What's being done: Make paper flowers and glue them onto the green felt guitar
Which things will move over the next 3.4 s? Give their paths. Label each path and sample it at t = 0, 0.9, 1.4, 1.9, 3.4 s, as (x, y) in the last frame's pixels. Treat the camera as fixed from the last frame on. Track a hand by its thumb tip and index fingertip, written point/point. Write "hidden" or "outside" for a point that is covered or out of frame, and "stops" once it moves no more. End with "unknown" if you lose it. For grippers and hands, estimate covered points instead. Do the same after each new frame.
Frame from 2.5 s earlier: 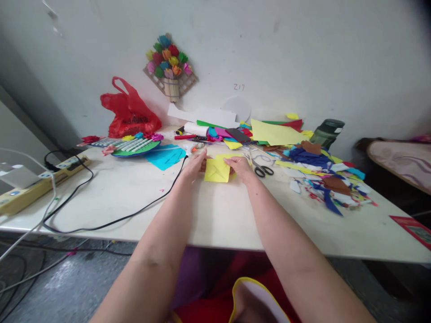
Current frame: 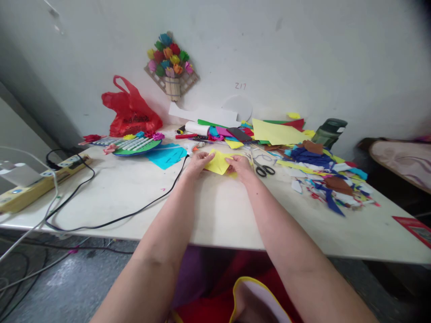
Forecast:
folded yellow paper: (218, 163) (217, 155) (214, 157) (212, 157) (208, 156)
left hand: (216, 154)/(212, 158) (208, 152)/(211, 150) (212, 157)/(214, 152) (210, 157)/(212, 150) (206, 155)/(212, 149)
right hand: (225, 159)/(226, 161) (224, 160)/(223, 157) (222, 163)/(219, 160) (224, 161)/(222, 159) (218, 164)/(210, 162)

